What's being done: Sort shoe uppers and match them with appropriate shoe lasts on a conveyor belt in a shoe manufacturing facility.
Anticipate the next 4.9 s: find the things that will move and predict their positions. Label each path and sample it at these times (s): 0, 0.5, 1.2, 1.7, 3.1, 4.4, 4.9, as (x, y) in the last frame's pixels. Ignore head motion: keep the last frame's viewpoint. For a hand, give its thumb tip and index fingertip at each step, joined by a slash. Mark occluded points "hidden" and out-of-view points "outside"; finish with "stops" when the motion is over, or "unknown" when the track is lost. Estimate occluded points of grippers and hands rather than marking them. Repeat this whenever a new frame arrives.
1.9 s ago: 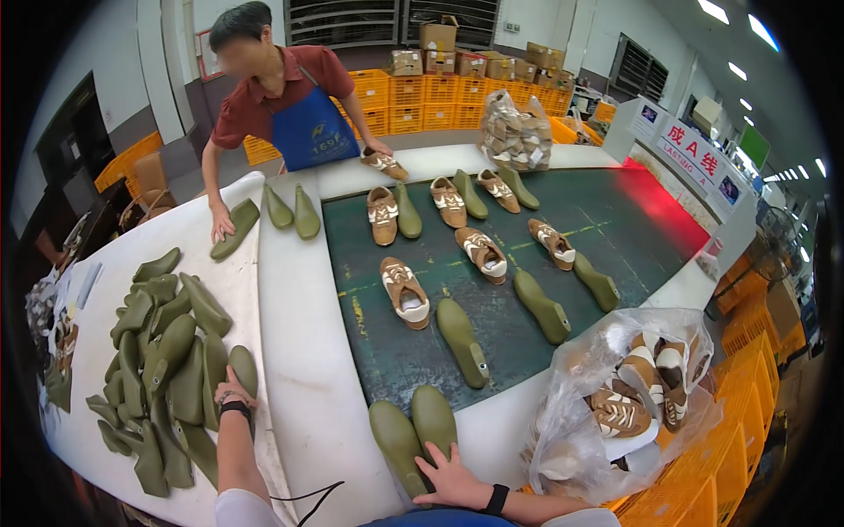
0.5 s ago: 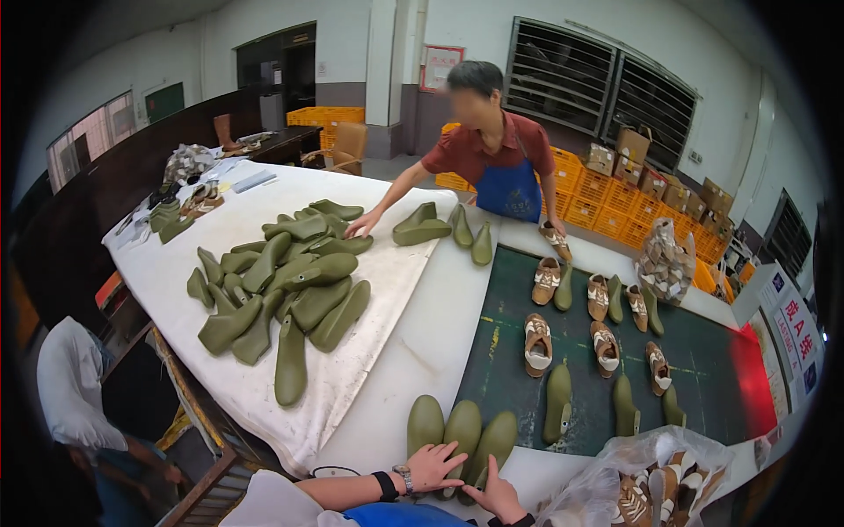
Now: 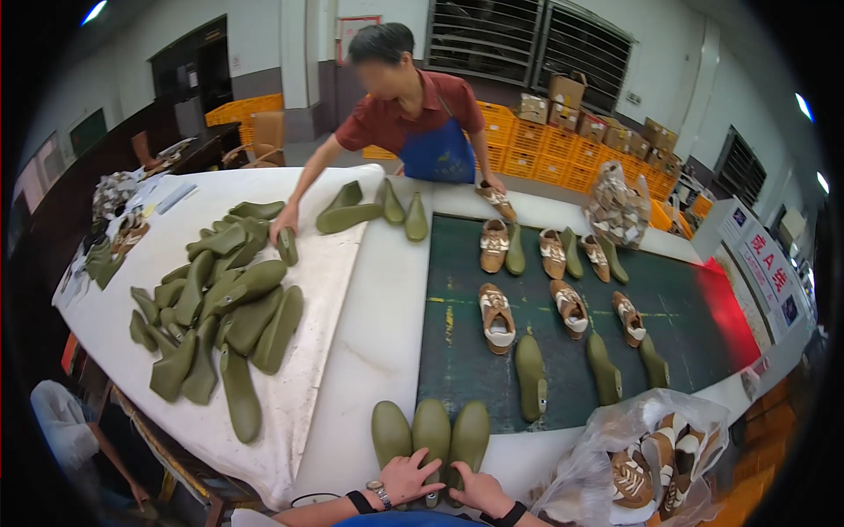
green shoe last: (468, 443) (467, 436) (462, 396) (439, 343) (455, 354) (467, 350) (477, 381)
right hand: (448, 492)/(456, 465) (446, 490)/(453, 464) (477, 394)/(476, 383) (439, 375)/(434, 353) (731, 268)/(735, 264) (451, 398)/(457, 372) (708, 377)/(710, 367)

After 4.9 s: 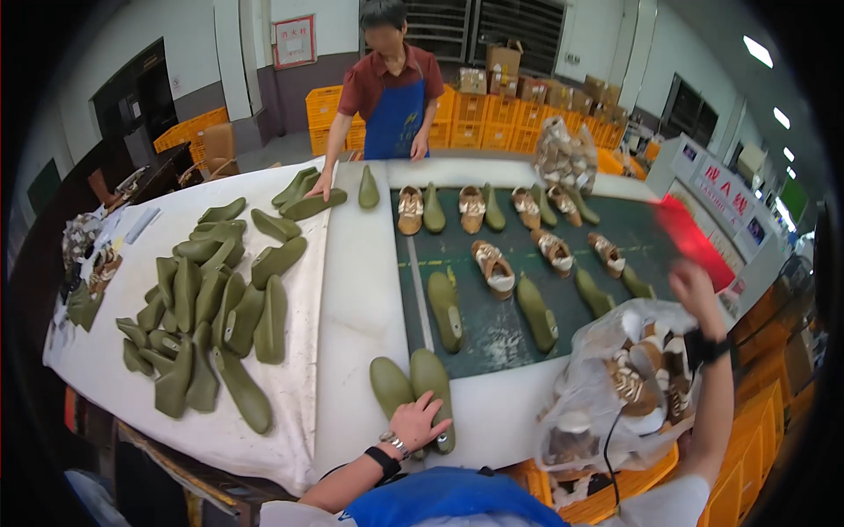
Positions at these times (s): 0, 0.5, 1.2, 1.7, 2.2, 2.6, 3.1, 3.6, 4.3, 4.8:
brown and white shoe upper: hidden hidden hidden (634, 460) (669, 435) (625, 302) (435, 307) (422, 306) (446, 288) (442, 266)
left hand: (449, 422)/(439, 403) (447, 419)/(439, 399) (445, 419)/(438, 400) (453, 418)/(444, 398) (453, 427)/(446, 406) (453, 376)/(448, 343) (397, 307)/(437, 307) (378, 312)/(427, 311) (423, 411)/(412, 384) (422, 430)/(408, 404)
right hand: (672, 281)/(673, 273) (604, 443)/(616, 420) (598, 464)/(608, 430) (623, 482)/(626, 445) (700, 423)/(699, 415) (694, 256)/(685, 246) (465, 285)/(470, 245) (446, 293)/(448, 272) (451, 315)/(449, 302) (452, 299)/(448, 284)

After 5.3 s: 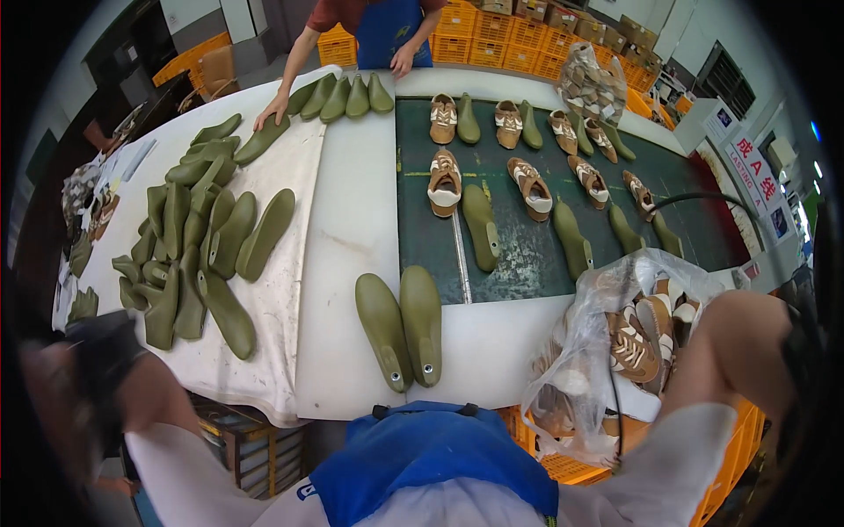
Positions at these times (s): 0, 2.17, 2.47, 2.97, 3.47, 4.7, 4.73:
green shoe last: (421, 324) (421, 324) (427, 317) (422, 258) (427, 234) (444, 235) (444, 235)
green shoe last: (382, 331) (382, 331) (382, 331) (382, 331) (382, 331) (401, 322) (407, 322)
green shoe last: (265, 233) (265, 233) (265, 233) (265, 233) (276, 233) (363, 325) (369, 322)
right hand: (760, 168)/(756, 141) (687, 398)/(720, 296) (417, 384)/(412, 355) (426, 287)/(423, 285) (424, 270)/(423, 268) (396, 366)/(392, 333) (397, 364)/(397, 333)

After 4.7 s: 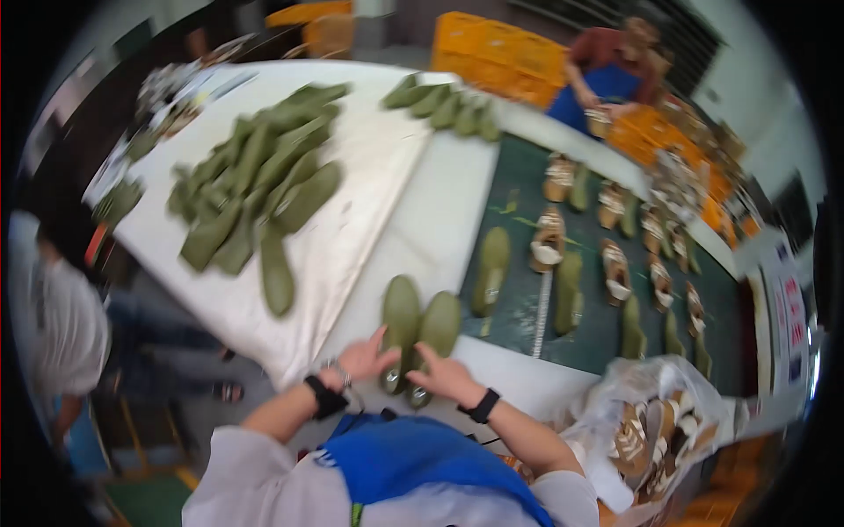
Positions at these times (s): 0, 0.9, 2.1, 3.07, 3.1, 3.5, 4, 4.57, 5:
green shoe last: (276, 270) (324, 290) (326, 281) (369, 302) stops
brown and white shoe upper: (632, 441) (632, 441) (632, 441) (632, 441) (632, 441) (632, 441) (632, 441) (639, 428) (550, 379)
left hand: (396, 358)/(379, 325) (319, 321)/(302, 286) (311, 307)/(300, 276) (383, 367)/(365, 316) (382, 367)/(366, 317) (381, 366)/(367, 319) (376, 357)/(368, 314) (369, 355)/(361, 315) (408, 340)/(419, 309)
right hand: (411, 375)/(421, 346) (416, 376)/(421, 348) (413, 370)/(416, 344) (402, 365)/(412, 339) (402, 364)/(412, 339) (442, 365)/(454, 337) (667, 452)/(671, 450) (630, 441)/(645, 431) (598, 418)/(615, 370)

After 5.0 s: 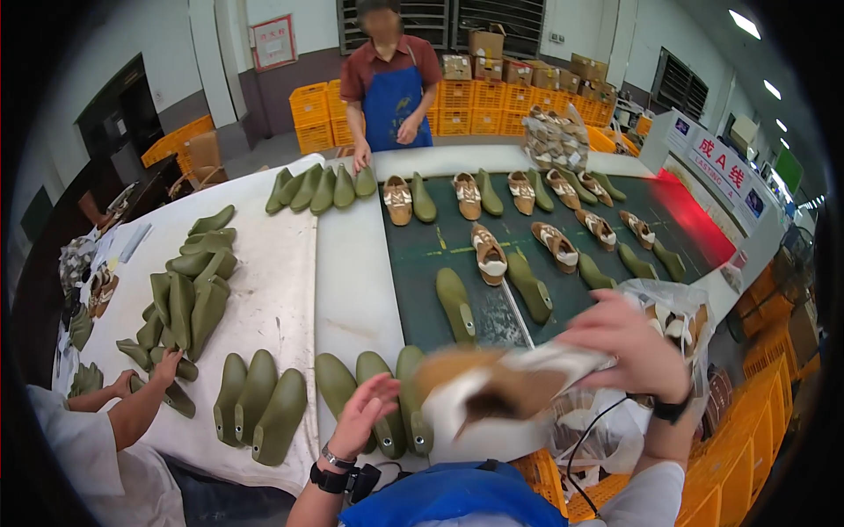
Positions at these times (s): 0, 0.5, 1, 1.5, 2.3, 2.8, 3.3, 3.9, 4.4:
green shoe last: (280, 416) (280, 416) (280, 416) (280, 416) (280, 416) (280, 416) (280, 416) (280, 416) (317, 419)
brown and white shoe upper: (508, 382) (374, 370) (389, 363) (385, 339) (375, 361) (447, 293) (432, 259) stops
left hand: (388, 405)/(385, 375) (361, 388)/(379, 378) (382, 380)/(398, 375) (391, 379)/(366, 330) (360, 375)/(346, 343) (407, 421)/(386, 389) (406, 436)/(391, 413) (389, 417)/(363, 396) (305, 440)/(273, 411)
right hand: (577, 385)/(565, 343) (394, 362)/(369, 337) (412, 370)/(399, 335) (409, 338)/(393, 313) (393, 424)/(390, 401) (444, 325)/(447, 312) (445, 288)/(436, 270) (412, 424)/(417, 388) unknown

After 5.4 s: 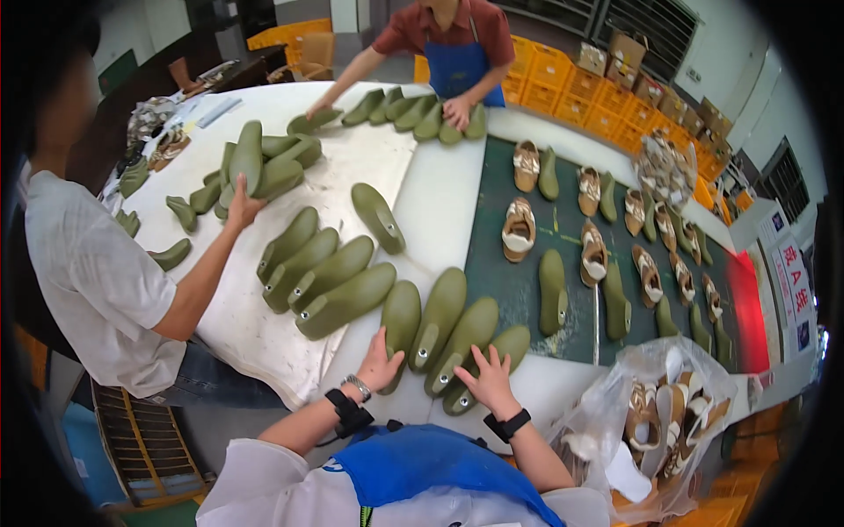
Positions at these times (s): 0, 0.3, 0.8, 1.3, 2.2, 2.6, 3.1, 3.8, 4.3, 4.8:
green shoe last: (377, 217) (377, 217) (394, 220) (428, 235) stops
brown and white shoe upper: hidden hidden hidden hidden hidden hidden hidden (665, 412) (682, 415) (545, 303)
left hand: (402, 357)/(382, 328) (410, 256)/(390, 219) (387, 244)/(393, 232) (435, 360)/(444, 323) (412, 374)/(411, 345) (403, 386)/(405, 359) (430, 396)/(434, 356) (444, 411)/(451, 377) (437, 408)/(447, 379) (519, 320)/(511, 266)
right hand: (456, 372)/(475, 348) (452, 377)/(473, 354) (451, 380)/(475, 360) (454, 381)/(482, 351) (459, 385)/(468, 342) (457, 397)/(454, 355) (451, 392)/(453, 351) (661, 425)/(663, 423) (690, 414)/(688, 417) (605, 349)/(598, 343)

